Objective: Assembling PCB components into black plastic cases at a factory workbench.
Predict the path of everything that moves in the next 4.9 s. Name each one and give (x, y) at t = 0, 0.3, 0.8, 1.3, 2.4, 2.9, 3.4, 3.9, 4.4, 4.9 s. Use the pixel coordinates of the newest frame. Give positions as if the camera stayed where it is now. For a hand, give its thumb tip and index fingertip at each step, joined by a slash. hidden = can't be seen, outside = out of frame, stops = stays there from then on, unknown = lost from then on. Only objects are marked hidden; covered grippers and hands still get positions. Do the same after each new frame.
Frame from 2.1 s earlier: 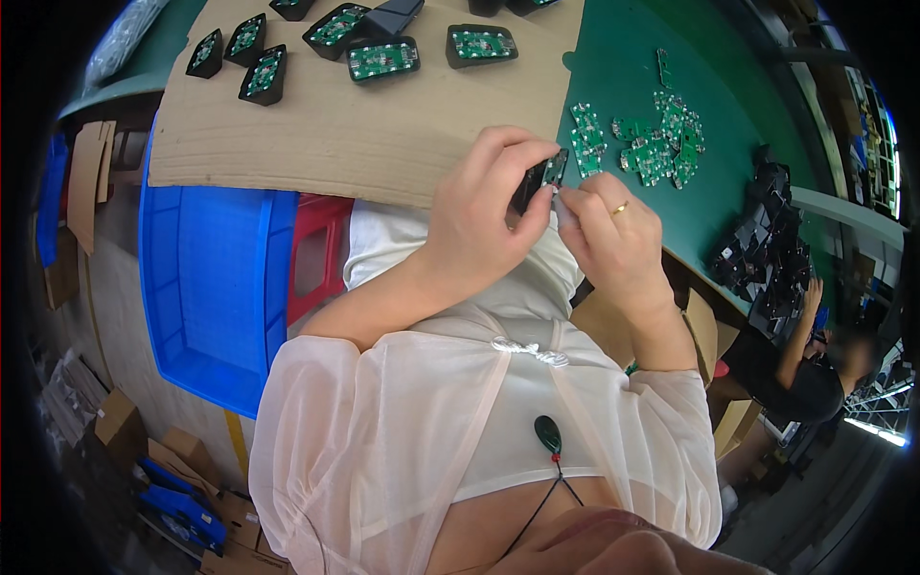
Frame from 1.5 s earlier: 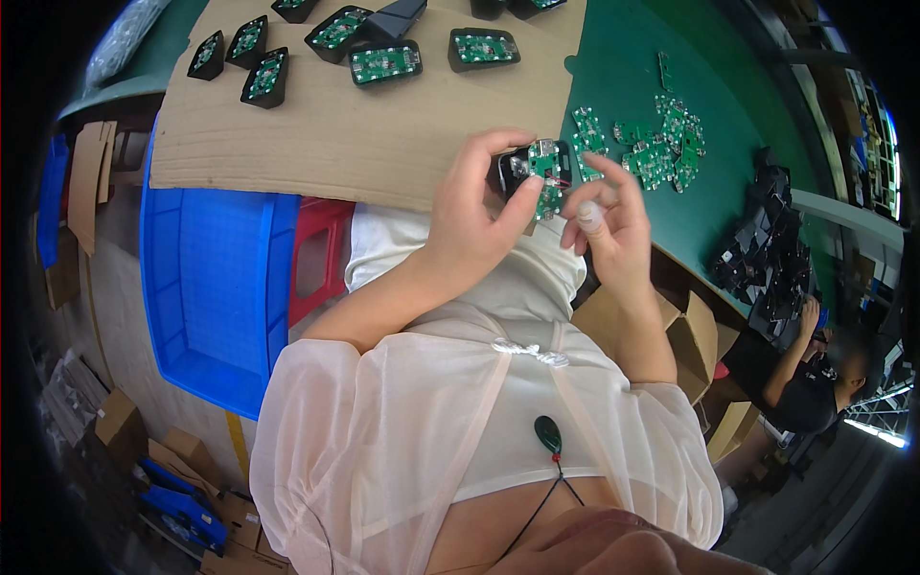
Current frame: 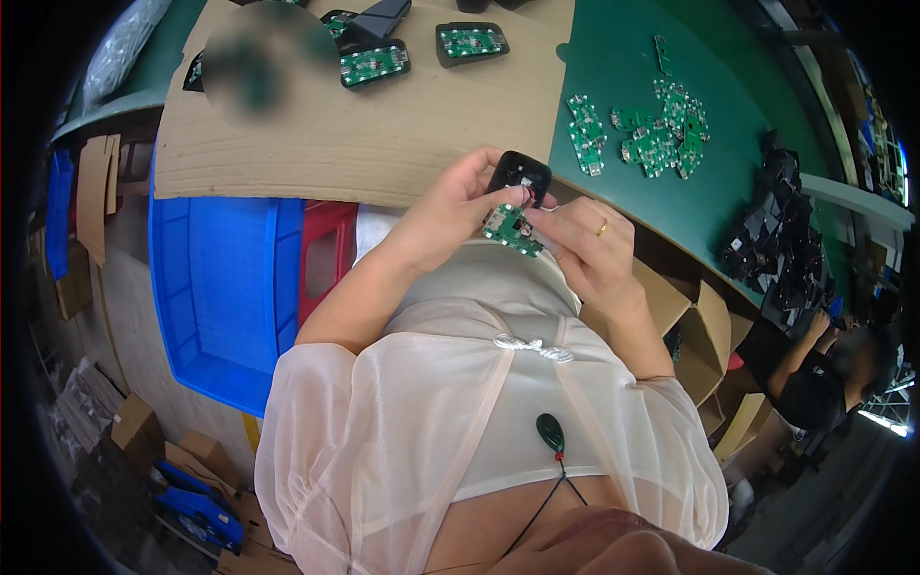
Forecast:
black plastic case: (520, 177) (520, 178) (523, 173) (527, 181) (387, 7) outside outside stops
green circuit board: (512, 229) (515, 222) (542, 191) (530, 173) (391, 2) outside outside stops
black plastic case: hidden hidden hidden hidden hidden hidden hidden (738, 121) (724, 66) (724, 66)
black plastic case: hidden hidden hidden hidden hidden hidden hidden (755, 126) (739, 60) (739, 60)
left hand: (525, 189)/(530, 168) (526, 197)/(530, 175) (510, 184)/(507, 159) (521, 196)/(514, 158) (379, 9)/outside outside outside (558, 112)/(576, 92) (560, 164)/(581, 148) (580, 180)/(600, 169)
right hand: (545, 235)/(536, 212) (535, 253)/(522, 231) (550, 206)/(551, 191) (536, 193)/(543, 186) (486, 242)/(494, 155) (703, 482)/(726, 511) (800, 172)/(812, 160) (722, 116)/(741, 108) (756, 261)/(764, 261) (723, 194)/(738, 185)

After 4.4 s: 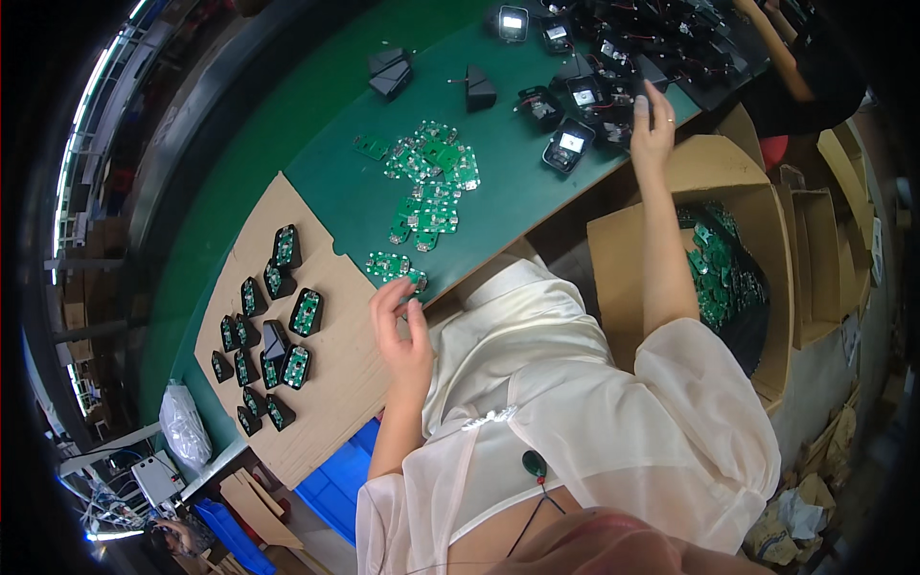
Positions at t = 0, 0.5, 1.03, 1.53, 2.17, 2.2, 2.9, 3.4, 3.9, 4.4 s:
black plastic case: (391, 81) (391, 81) (404, 79) (396, 125) (414, 342) (416, 337) (421, 315) (411, 306) (418, 313) (421, 327)
green circuit board: hidden hidden hidden hidden hidden hidden (442, 167) (407, 307) (409, 300) (421, 325)
black plastic case: (387, 62) (387, 62) (388, 66) (417, 127) (418, 115) stops
left hand: (413, 301)/(405, 282) (435, 288)/(433, 269) (416, 321)/(413, 306) (394, 295)/(394, 277) (419, 338)/(413, 315) (420, 340)/(415, 318) (396, 333)/(404, 310) (385, 320)/(396, 300) (388, 319)/(404, 298) (418, 322)/(416, 306)
right hand: (639, 95)/(646, 81) (534, 120)/(533, 94) (382, 62)/(382, 42) (378, 112)/(371, 107) (409, 335)/(374, 323) (407, 334)/(371, 319) (444, 155)/(442, 149) (423, 302)/(405, 266) (422, 293)/(413, 261) (424, 315)/(406, 308)

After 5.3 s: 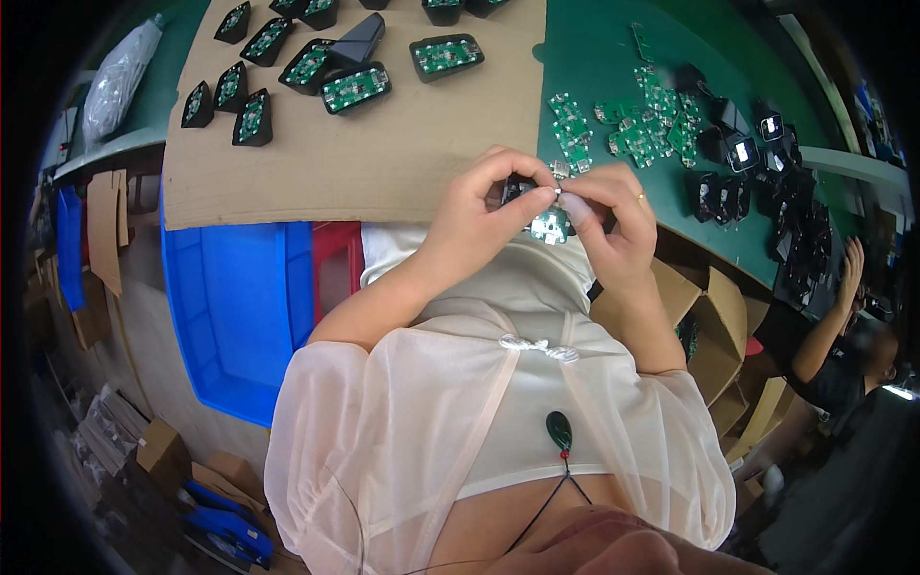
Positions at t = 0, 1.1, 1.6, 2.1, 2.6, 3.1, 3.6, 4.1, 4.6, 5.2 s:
black plastic case: (517, 191) (514, 188) (509, 178) (518, 177) (502, 179) (505, 181) (508, 182) (512, 176) (497, 172) (416, 103)
green circuit board: (548, 216) (547, 181) (539, 172) (538, 160) (528, 191) (497, 225) (524, 178) (516, 170) (497, 169) (422, 104)
left hand: (546, 198)/(547, 184) (534, 182)/(532, 145) (530, 177)/(521, 141) (534, 174)/(526, 139) (492, 191)/(491, 140) (513, 193)/(514, 163) (502, 175)/(505, 141) (508, 184)/(501, 138) (495, 175)/(487, 138) (423, 86)/(403, 62)
right hand: (568, 198)/(571, 186) (564, 203)/(564, 186) (574, 193)/(577, 148) (547, 169)/(546, 150) (556, 194)/(567, 156) (535, 230)/(514, 208) (544, 197)/(537, 175) (530, 199)/(521, 176) (498, 193)/(516, 132) (688, 195)/(703, 192)

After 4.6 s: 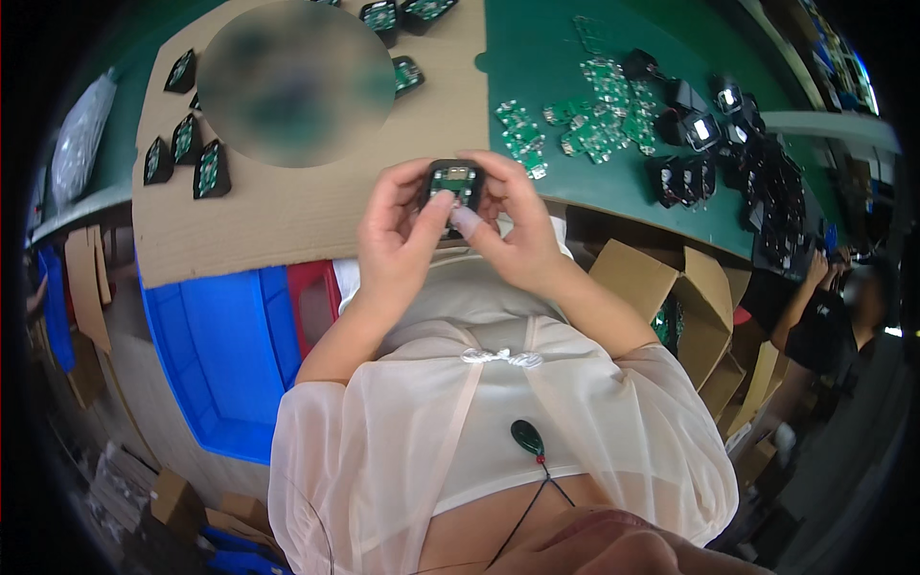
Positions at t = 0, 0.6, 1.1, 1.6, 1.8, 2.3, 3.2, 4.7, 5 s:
black plastic case: (453, 193) (366, 133) (377, 144) stops
green circuit board: (453, 190) (373, 133) (384, 148) stops
black plastic case: (667, 180) (663, 177) (510, 214) (464, 210) (461, 213) (460, 188) (472, 180) (484, 188) (474, 197)
green circuit board: hidden hidden (515, 130) (515, 130) (519, 139) (528, 158) (500, 180) (498, 218) (500, 199)
left hand: (449, 198)/(437, 162) (370, 116)/(345, 95) (514, 211)/(523, 188) (465, 209)/(470, 180) (461, 209)/(465, 182) (463, 185)/(463, 163) (485, 178)/(471, 150) (495, 204)/(495, 184) (495, 209)/(477, 151)
right hand: (455, 215)/(465, 152) (652, 183)/(667, 178) (547, 237)/(546, 217) (541, 144)/(516, 113) (543, 133)/(514, 113) (558, 166)/(571, 142) (528, 200)/(546, 188) (510, 202)/(519, 195) (522, 212)/(532, 204)

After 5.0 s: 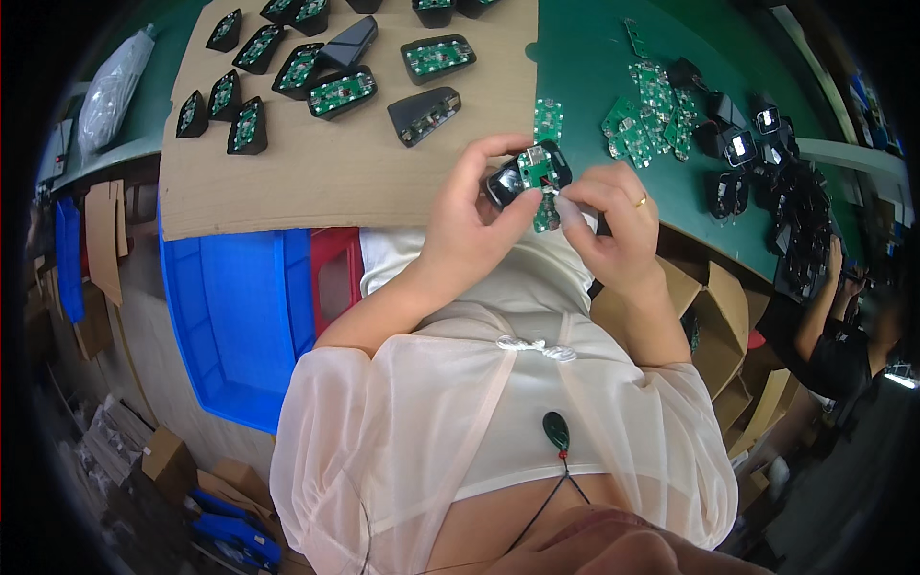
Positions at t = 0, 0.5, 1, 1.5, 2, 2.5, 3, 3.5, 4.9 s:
black plastic case: (517, 177) (518, 186) (522, 190) (510, 180) (518, 175) (499, 165) (517, 176) (513, 181) (449, 176)
green circuit board: (542, 183) (541, 180) (544, 177) (532, 179) (535, 166) (522, 196) (511, 215) (525, 180) (454, 173)
left hand: (536, 193)/(523, 133) (530, 198)/(530, 147) (530, 199)/(537, 149) (523, 187)/(523, 144) (529, 185)/(526, 140) (501, 187)/(493, 134) (518, 187)/(521, 159) (505, 183)/(509, 153) (444, 186)/(435, 145)
right hand: (561, 199)/(574, 192) (567, 212)/(569, 196) (571, 222)/(570, 201) (566, 201)/(569, 155) (546, 167)/(551, 150) (558, 212)/(562, 175) (535, 229)/(527, 212) (534, 198)/(532, 182) (453, 200)/(461, 146)

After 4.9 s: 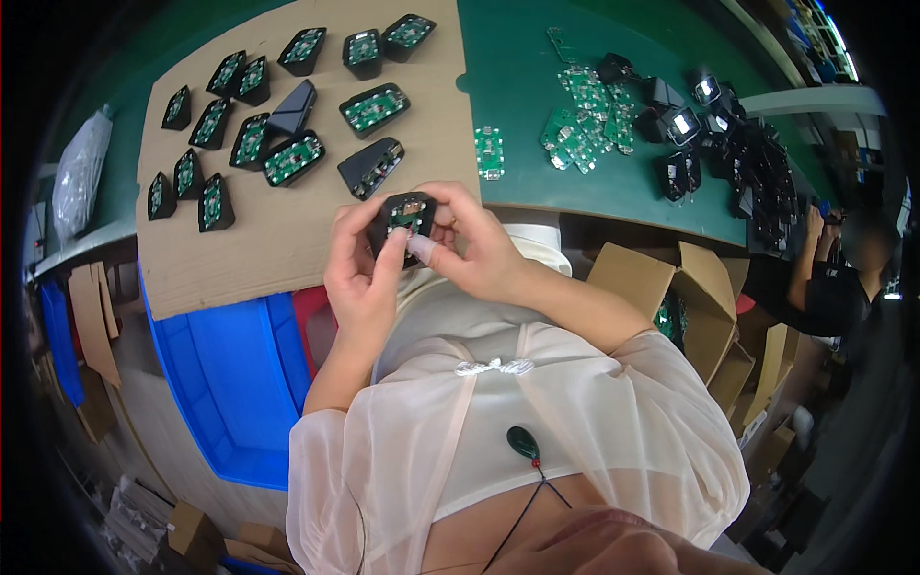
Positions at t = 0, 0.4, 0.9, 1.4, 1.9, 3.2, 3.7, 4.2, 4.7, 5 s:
black plastic case: (404, 224) (293, 198) (283, 196) (287, 190) stops
green circuit board: (408, 221) (295, 198) (281, 194) (287, 189) stops
black plastic case: (615, 69) (615, 69) (615, 69) (614, 73) (476, 181) (447, 193) (463, 190) (470, 191) (461, 207) (452, 202)
green circuit board: hidden hidden hidden hidden hidden (510, 117) (505, 160) (475, 194) (477, 210) (487, 205)
left hand: (402, 233)/(386, 197) (280, 192)/(273, 191) (256, 188)/(255, 193) (233, 206)/(210, 203) (466, 189)/(460, 151) (440, 198)/(441, 177) (461, 196)/(451, 168) (476, 196)/(461, 167) (466, 207)/(460, 167) (481, 210)/(490, 195)
right hand: (413, 245)/(411, 193) (723, 377)/(647, 352) (776, 505)/(690, 477) (619, 74)/(633, 63) (511, 221)/(497, 207) (543, 122)/(536, 98) (528, 170)/(520, 165) (502, 200)/(505, 178) (507, 206)/(512, 197) (521, 214)/(518, 202)

